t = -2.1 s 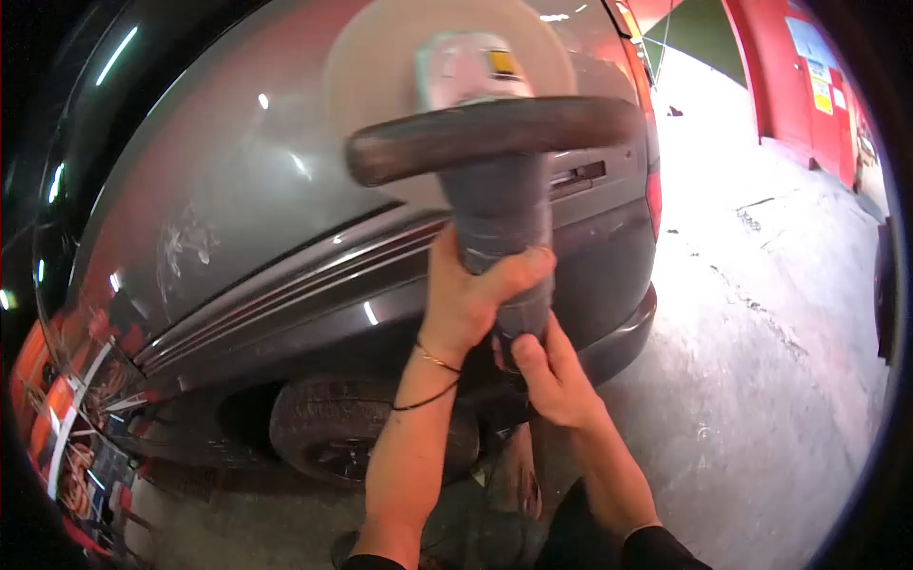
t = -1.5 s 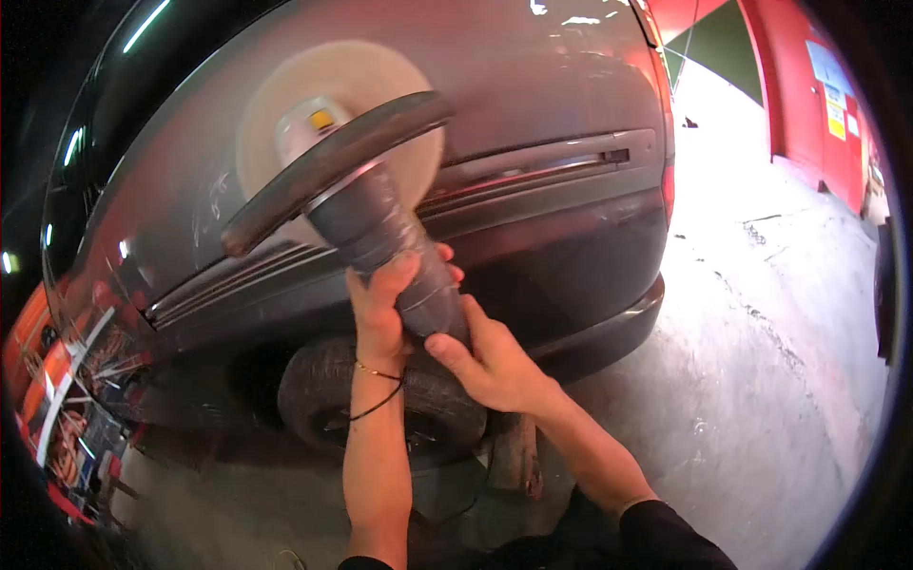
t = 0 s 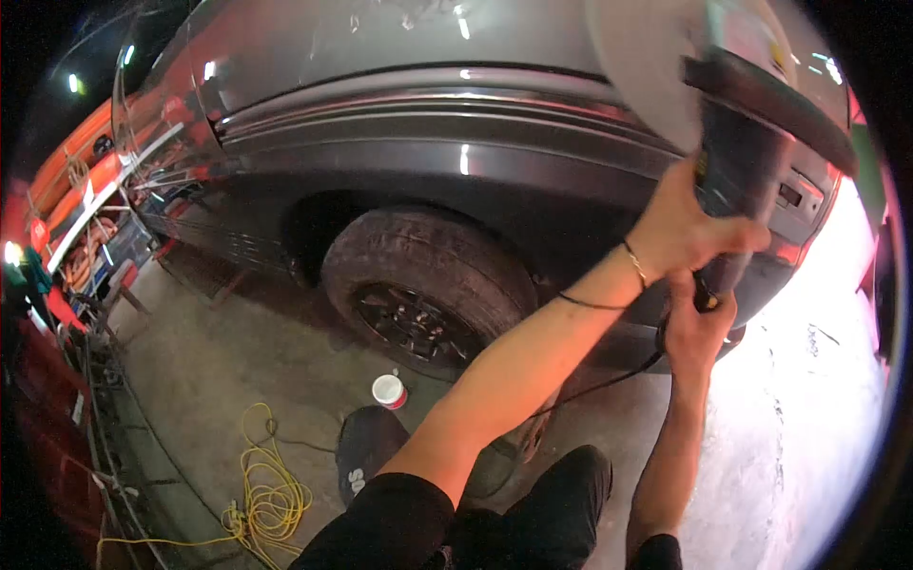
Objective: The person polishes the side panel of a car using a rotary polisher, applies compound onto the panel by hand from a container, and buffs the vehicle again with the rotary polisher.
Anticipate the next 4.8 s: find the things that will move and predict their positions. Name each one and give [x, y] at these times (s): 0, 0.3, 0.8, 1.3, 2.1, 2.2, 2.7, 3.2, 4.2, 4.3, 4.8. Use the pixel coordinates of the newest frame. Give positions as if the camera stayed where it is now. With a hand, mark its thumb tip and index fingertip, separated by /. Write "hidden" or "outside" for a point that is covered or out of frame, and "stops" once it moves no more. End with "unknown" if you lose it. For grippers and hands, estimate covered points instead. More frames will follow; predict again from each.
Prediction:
rotary polisher with white pad: [735, 142] [775, 211] [638, 146] [734, 179] [819, 218] [800, 179] [719, 137] [795, 287] [722, 286] [768, 301] [680, 294]
left hand: [760, 239]/[746, 182] [787, 312]/[773, 246] [661, 242]/[672, 226] [748, 281]/[743, 252] [826, 310]/[818, 276] [811, 285]/[802, 250] [743, 231]/[737, 213] [800, 369]/[799, 335] [728, 370]/[723, 340] [763, 389]/[762, 352] [684, 377]/[683, 339]
right hand: [669, 267]/[684, 263] [707, 338]/[677, 345] [640, 352]/[612, 329] [693, 370]/[664, 327] [779, 372]/[723, 339] [770, 359]/[704, 328] [641, 312]/[663, 285] [717, 391]/[703, 404] [642, 406]/[659, 389] [677, 403]/[681, 399] [606, 409]/[626, 398]

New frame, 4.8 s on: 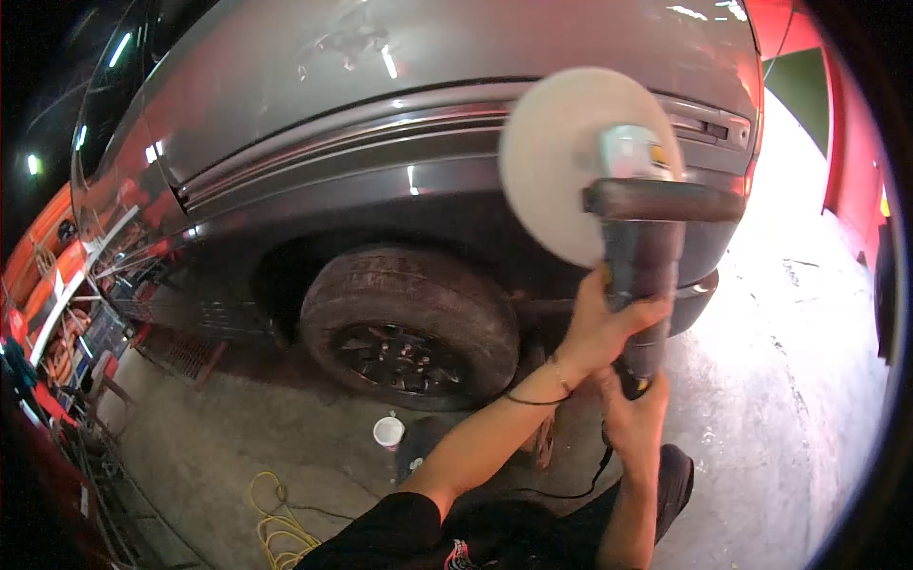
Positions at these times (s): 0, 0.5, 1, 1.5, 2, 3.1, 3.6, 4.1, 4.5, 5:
rotary polisher with white pad: [635, 235] [435, 210] [444, 72] [615, 149] [464, 210] [742, 57] outside [690, 37] [685, 36] [638, 65]
left hand: [663, 301]/[651, 274] [462, 267]/[492, 233] [467, 116]/[523, 124] [634, 226]/[630, 195] [498, 262]/[518, 233] [779, 116]/[767, 110] outside [729, 100]/[716, 86] [736, 93]/[719, 80] [690, 125]/[680, 113]
right hand: [603, 362]/[619, 351] [464, 349]/[512, 326] [472, 229]/[529, 217] [560, 296]/[574, 295] [498, 350]/[543, 322] [717, 168]/[717, 197] [501, 28]/[545, 47] [672, 167]/[681, 187] [674, 168]/[682, 187] [642, 214]/[655, 195]

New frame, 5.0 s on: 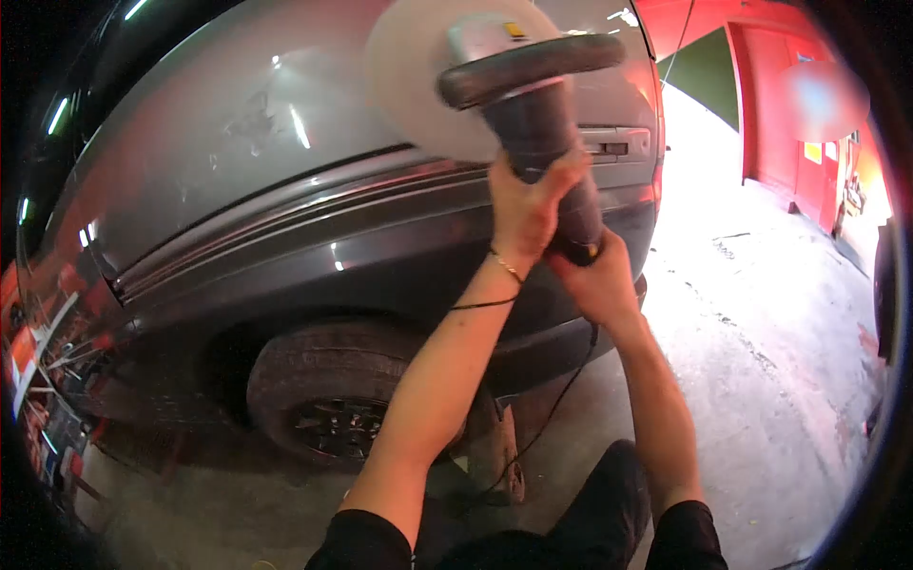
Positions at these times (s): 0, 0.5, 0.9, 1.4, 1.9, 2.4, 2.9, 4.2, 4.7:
rotary polisher with white pad: [525, 111] [629, 138] [438, 203] [637, 84] [628, 192] [571, 178] [583, 134] [610, 167] [487, 164]
left hand: [580, 160]/[570, 149] [667, 192]/[645, 167] [499, 244]/[493, 226] [681, 116]/[669, 114] [653, 258]/[623, 227] [603, 251]/[591, 213] [622, 193]/[612, 181] outside [341, 435]/[359, 398]
right hand: [549, 253]/[560, 230] [605, 263]/[599, 272] [490, 334]/[496, 300] [626, 200]/[623, 208] [599, 334]/[596, 338] [547, 374]/[554, 376] [554, 283]/[558, 286] [560, 287]/[564, 290] [458, 301]/[475, 291]

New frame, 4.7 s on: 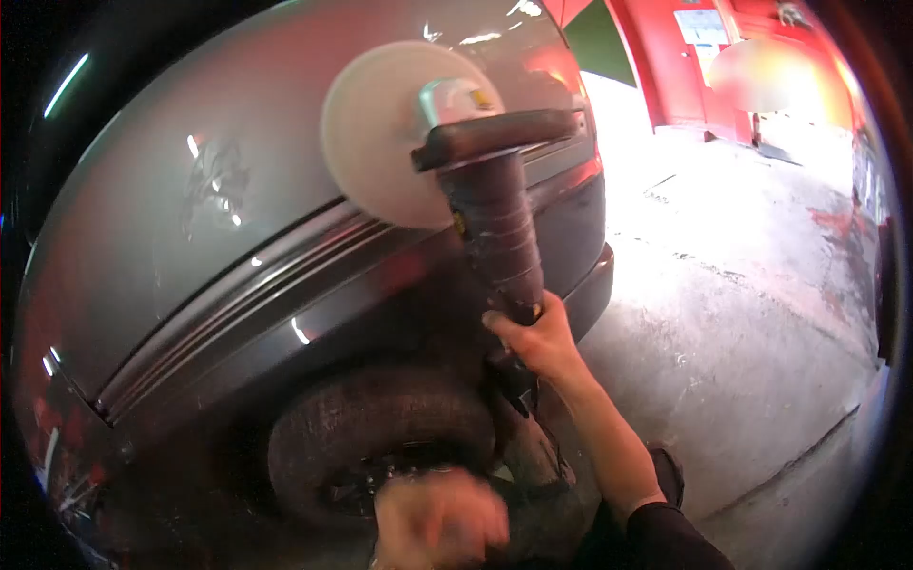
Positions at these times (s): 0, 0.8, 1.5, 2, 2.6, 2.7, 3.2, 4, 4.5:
rotary polisher with white pad: [478, 182] [586, 107] [356, 147] [525, 207] [482, 141] [512, 106] [597, 126] [591, 190] [570, 238]
left hand: [458, 461]/[454, 422] [627, 142]/[606, 139] [412, 168]/[417, 168] [574, 257]/[530, 227] [542, 176]/[498, 162] [569, 140]/[520, 109] [634, 161]/[587, 145] [624, 224]/[583, 196] [602, 285]/[558, 252]
right hand: [490, 309]/[497, 297] [582, 216]/[591, 229] [447, 269]/[462, 232] [549, 349]/[552, 354] [542, 299]/[548, 300] [554, 257]/[558, 262] [597, 224]/[597, 231] [597, 295]/[600, 299] [587, 351]/[588, 350]

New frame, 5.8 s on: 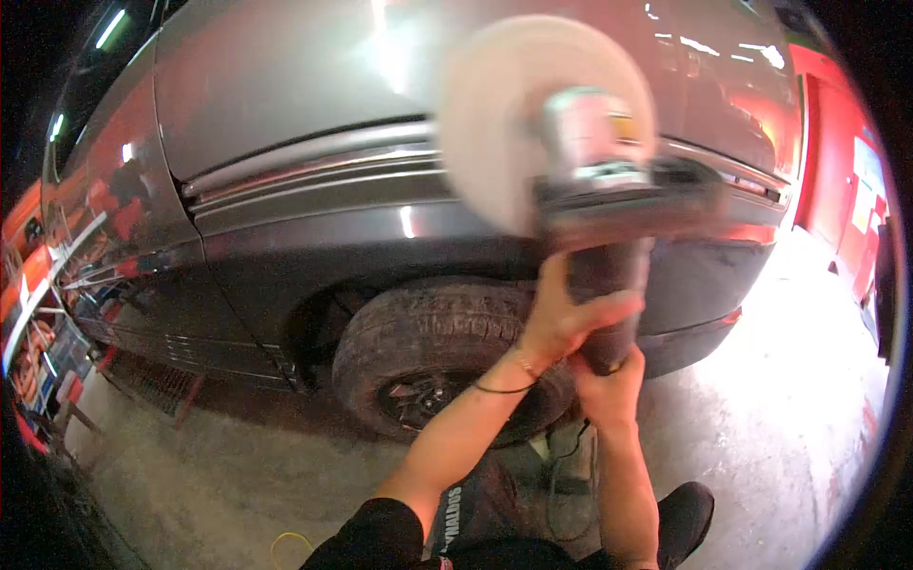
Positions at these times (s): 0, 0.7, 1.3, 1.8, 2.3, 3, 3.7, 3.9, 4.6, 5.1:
rotary polisher with white pad: [596, 221] [432, 282] [661, 284] [693, 278] [560, 237] outside [597, 43] [630, 63] [364, 94] [493, 131]
left hand: [634, 306]/[626, 250] [478, 348]/[500, 318] [706, 350]/[681, 326] [744, 350]/[711, 296] [660, 293]/[638, 269] [646, 6]/[631, 10] [632, 78]/[642, 84] [684, 127]/[672, 97] [376, 122]/[420, 115] [540, 193]/[536, 165]
right hand: [567, 350]/[589, 330] [480, 417]/[506, 374] [625, 402]/[641, 379] [675, 421]/[685, 404] [651, 423]/[649, 376] [599, 149]/[613, 151] [606, 198]/[620, 174] [618, 216]/[632, 199] [430, 224]/[452, 184] [513, 288]/[534, 252]

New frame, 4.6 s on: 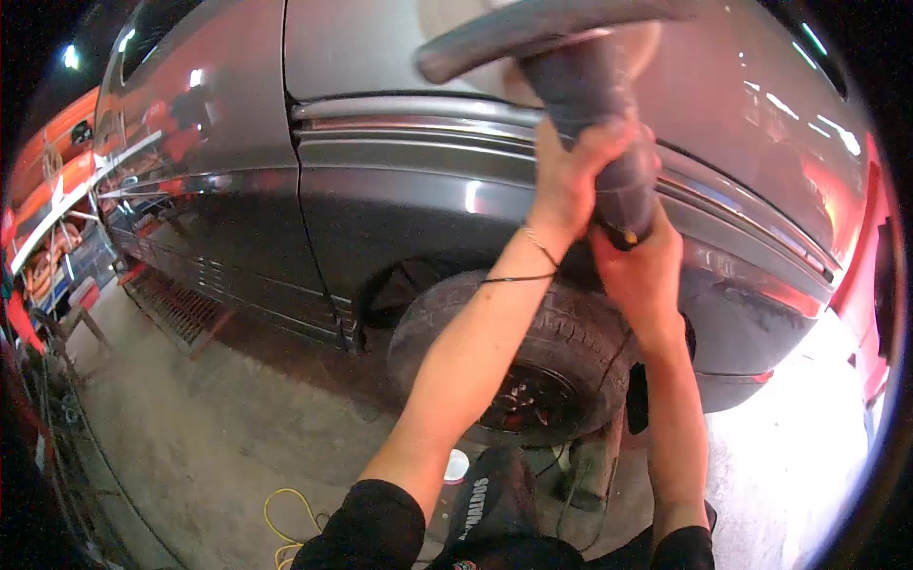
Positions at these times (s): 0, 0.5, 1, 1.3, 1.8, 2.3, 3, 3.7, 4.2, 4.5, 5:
rotary polisher with white pad: [578, 78] [669, 158] [636, 271] [427, 216] [578, 248] [355, 204] [653, 276] [734, 277] [775, 248] [833, 303] [859, 192]
left hand: [615, 115]/[631, 122] [712, 228]/[702, 201] [666, 345]/[642, 281] [471, 257]/[501, 244] [630, 316]/[614, 283] [375, 224]/[438, 222] [703, 352]/[686, 323] [757, 351]/[739, 314] [798, 316]/[785, 295] [829, 350]/[826, 323] unknown
right hand: [593, 221]/[619, 190] [640, 299]/[662, 272] [591, 389]/[612, 370] [493, 357]/[524, 316] [584, 394]/[599, 360] [447, 330]/[475, 291] [623, 418]/[650, 388] [670, 396]/[686, 377] [722, 362]/[735, 343] [770, 367]/[767, 368] [849, 213]/[845, 225]

